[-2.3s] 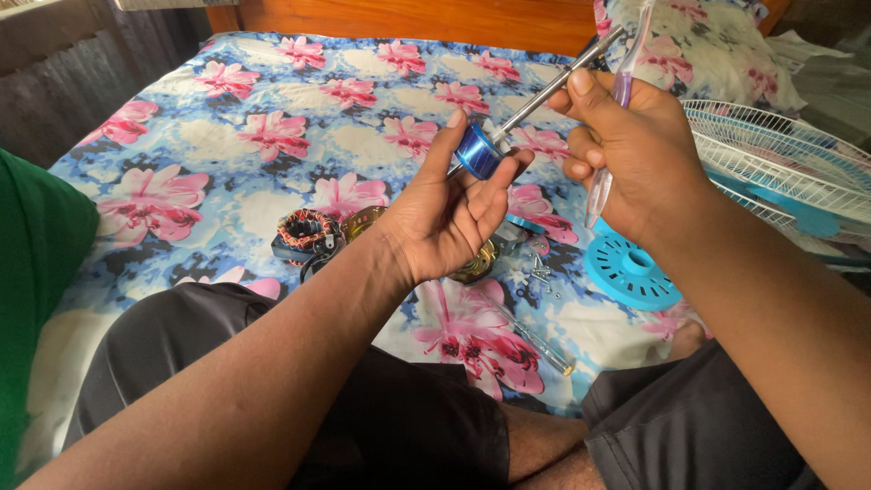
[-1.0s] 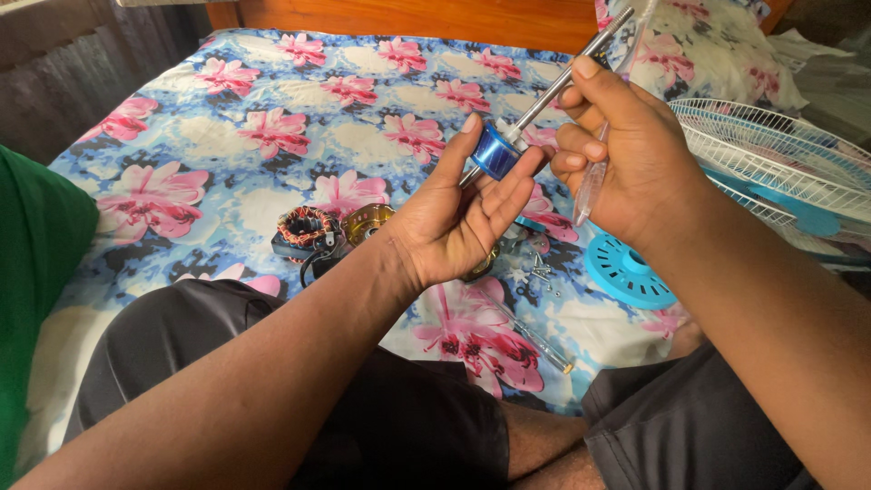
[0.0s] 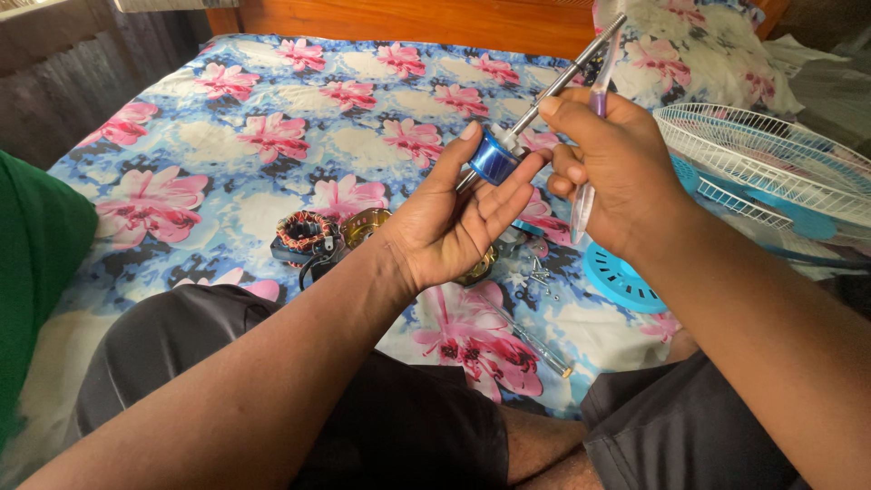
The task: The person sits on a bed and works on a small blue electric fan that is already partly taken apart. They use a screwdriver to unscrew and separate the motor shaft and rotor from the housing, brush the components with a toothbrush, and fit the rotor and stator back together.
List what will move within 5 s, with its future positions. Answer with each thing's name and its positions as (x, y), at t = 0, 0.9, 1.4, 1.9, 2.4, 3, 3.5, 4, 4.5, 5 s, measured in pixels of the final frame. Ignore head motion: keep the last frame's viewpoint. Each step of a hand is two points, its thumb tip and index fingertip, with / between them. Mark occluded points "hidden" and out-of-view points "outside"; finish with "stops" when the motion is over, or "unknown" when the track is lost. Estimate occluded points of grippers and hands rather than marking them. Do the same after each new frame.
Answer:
clear purple toothbrush: (597, 116) (630, 94) (581, 121) (578, 124) (583, 122) (591, 119) (577, 131) (561, 145) (561, 147) (624, 113)
left hand: (473, 125)/(520, 150) (481, 130)/(507, 151) (495, 129)/(516, 138) (493, 129)/(514, 139) (490, 129)/(508, 138) (495, 128)/(515, 140) (483, 132)/(515, 150) (461, 132)/(508, 154) (457, 130)/(499, 154) (461, 130)/(496, 156)
right hand: (550, 110)/(558, 112) (597, 67)/(602, 82) (540, 124)/(534, 129) (534, 133)/(528, 133) (544, 127)/(544, 129) (546, 128)/(542, 120) (535, 139)/(527, 123) (538, 157)/(520, 152) (537, 155)/(520, 155) (591, 89)/(589, 96)

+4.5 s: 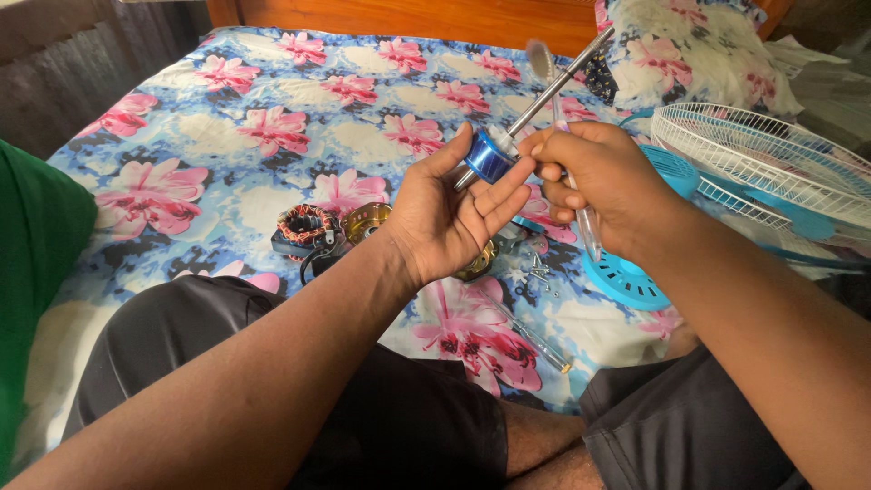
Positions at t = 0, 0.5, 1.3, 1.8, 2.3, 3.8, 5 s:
blue rotor with steel shaft: (489, 157) (490, 156) (485, 167) (492, 170) (501, 158) (458, 130) (472, 151)
clear purple toothbrush: (565, 142) (628, 107) (560, 147) (566, 146) (569, 156) hidden (566, 153)
left hand: (461, 124)/(503, 148) (464, 124)/(499, 150) (463, 132)/(505, 153) (472, 134)/(516, 156) (475, 126)/(510, 152) (457, 112)/(479, 126) (476, 149)/(476, 158)
right hand: (541, 150)/(523, 150) (596, 83)/(594, 90) (519, 148)/(517, 155) (525, 145)/(519, 149) (546, 124)/(530, 150) (530, 265)/(527, 252) (515, 159)/(533, 146)

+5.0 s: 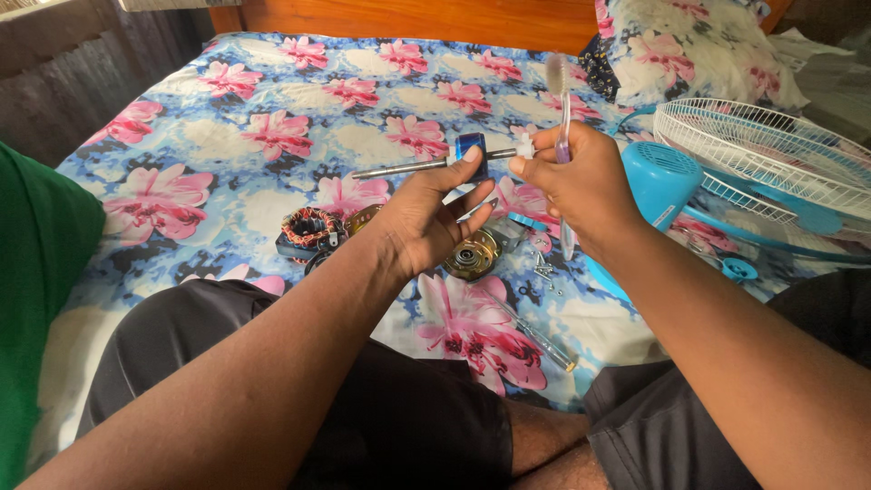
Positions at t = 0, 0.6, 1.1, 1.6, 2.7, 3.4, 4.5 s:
blue rotor with steel shaft: (471, 155) (476, 154) (482, 159) (487, 151) (480, 156) (484, 154) (494, 155)
clear purple toothbrush: (563, 155) (548, 158) (548, 156) (571, 164) (569, 155) (572, 155) (586, 144)
small white plastic spacer: (525, 150) (499, 150) (502, 158) (509, 148) (499, 155) (504, 155) (517, 152)
left hand: (474, 153)/(475, 162) (479, 155)/(485, 166) (483, 158)/(493, 168) (482, 147)/(490, 157) (487, 156)/(488, 167) (491, 157)/(492, 165) (501, 148)/(503, 162)
right hand: (513, 162)/(531, 149) (512, 164)/(510, 157) (510, 163)/(508, 164) (563, 125)/(545, 156) (530, 153)/(527, 154) (523, 163)/(524, 151) (541, 162)/(537, 149)

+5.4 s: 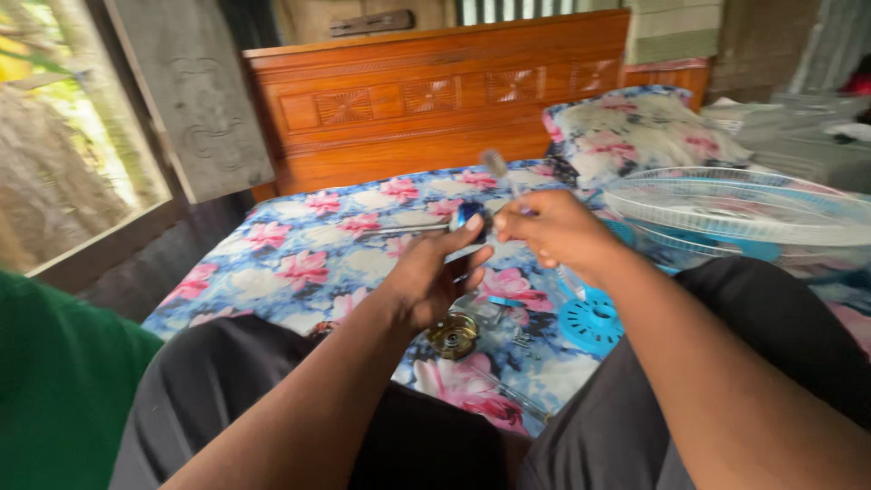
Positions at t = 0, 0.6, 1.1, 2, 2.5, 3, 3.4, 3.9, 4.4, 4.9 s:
blue rotor with steel shaft: (470, 219) (481, 231) (472, 272) (530, 313) stops
clear purple toothbrush: (531, 218) (530, 235) (509, 289) (508, 261) (508, 244) (498, 247) (496, 250) (518, 220) (510, 234) (492, 243)
copper-wound stator with wires: (324, 329) (324, 329) (324, 329) (340, 331) (365, 264) (423, 253) (436, 259) (418, 258) (403, 251) (403, 252)
left hand: (478, 221)/(486, 227) (481, 235)/(481, 239) (484, 281)/(465, 282) (343, 338)/(335, 346) (359, 258)/(367, 256) (423, 248)/(445, 242) (438, 254)/(461, 249) (398, 227)/(446, 232) (386, 220)/(424, 221) (389, 214)/(428, 219)
right hand: (500, 221)/(500, 235) (511, 216)/(503, 238) (484, 260)/(500, 281) (537, 288)/(555, 297) (481, 233)/(478, 242) (475, 229)/(473, 243) (473, 241)/(476, 253) (497, 211)/(486, 205) (497, 235)/(488, 230) (481, 255)/(478, 236)

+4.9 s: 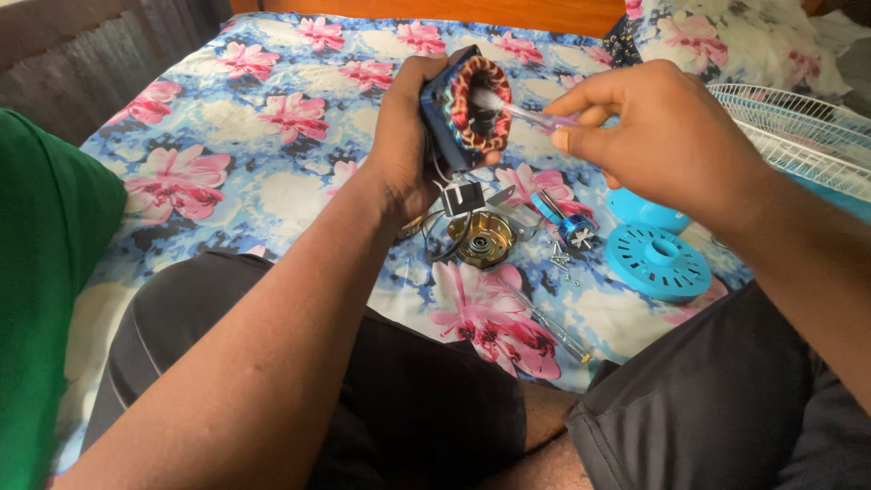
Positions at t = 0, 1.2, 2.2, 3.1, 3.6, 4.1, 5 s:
clear purple toothbrush: (578, 127) (577, 165) (532, 160) (620, 87) (580, 125) (588, 140) (580, 147)
copper-wound stator with wires: (470, 109) (403, 103) (454, 103) (490, 119) (499, 143) (499, 153) (490, 154)
left hand: (434, 53)/(487, 75) (373, 85)/(434, 52) (389, 80)/(469, 91) (458, 75)/(496, 99) (497, 91)/(511, 135) (490, 88)/(505, 177) (481, 94)/(495, 166)
right hand: (560, 142)/(556, 114) (529, 121)/(491, 101) (502, 171)/(518, 148) (578, 84)/(588, 76) (558, 138)/(557, 138) (565, 127)/(559, 140) (551, 159)/(554, 163)

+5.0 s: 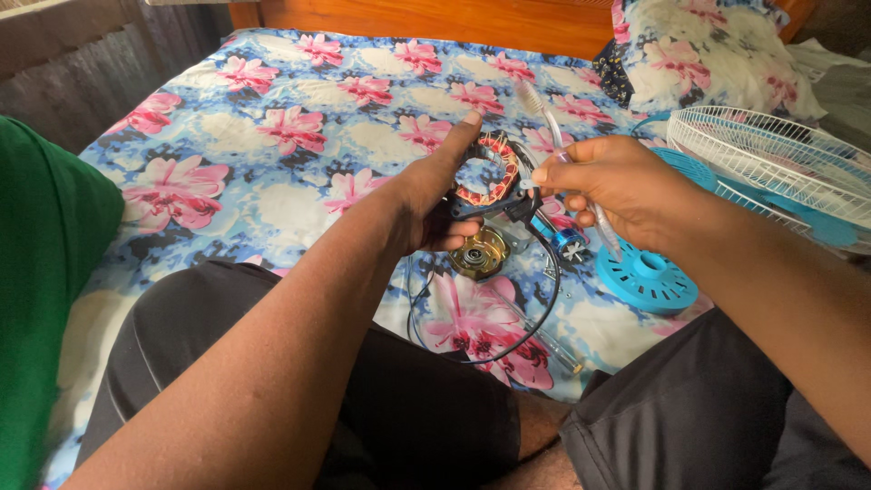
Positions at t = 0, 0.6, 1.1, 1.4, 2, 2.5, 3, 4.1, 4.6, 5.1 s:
clear purple toothbrush: (569, 166) (554, 167) (557, 179) (586, 160) (558, 185) (559, 185) (562, 191) (580, 175) (579, 172) (571, 174)
copper-wound stator with wires: (483, 174) (480, 171) (470, 157) (466, 158) (476, 163) (480, 165) (488, 164) (471, 165) (469, 160) (480, 164)
left hand: (475, 116)/(488, 184) (470, 110)/(488, 188) (448, 100)/(485, 177) (444, 100)/(479, 179) (471, 108)/(478, 175) (481, 112)/(470, 180) (499, 112)/(466, 189) (472, 110)/(463, 172) (461, 101)/(473, 165) (477, 111)/(468, 181)
right hand: (541, 178)/(545, 181) (532, 179)/(530, 172) (538, 186)/(532, 175) (574, 139)/(569, 149) (535, 168)/(541, 178) (535, 184)/(544, 185) (541, 186)/(552, 188) (549, 169)/(549, 179) (549, 175)/(550, 175) (538, 180)/(542, 167)

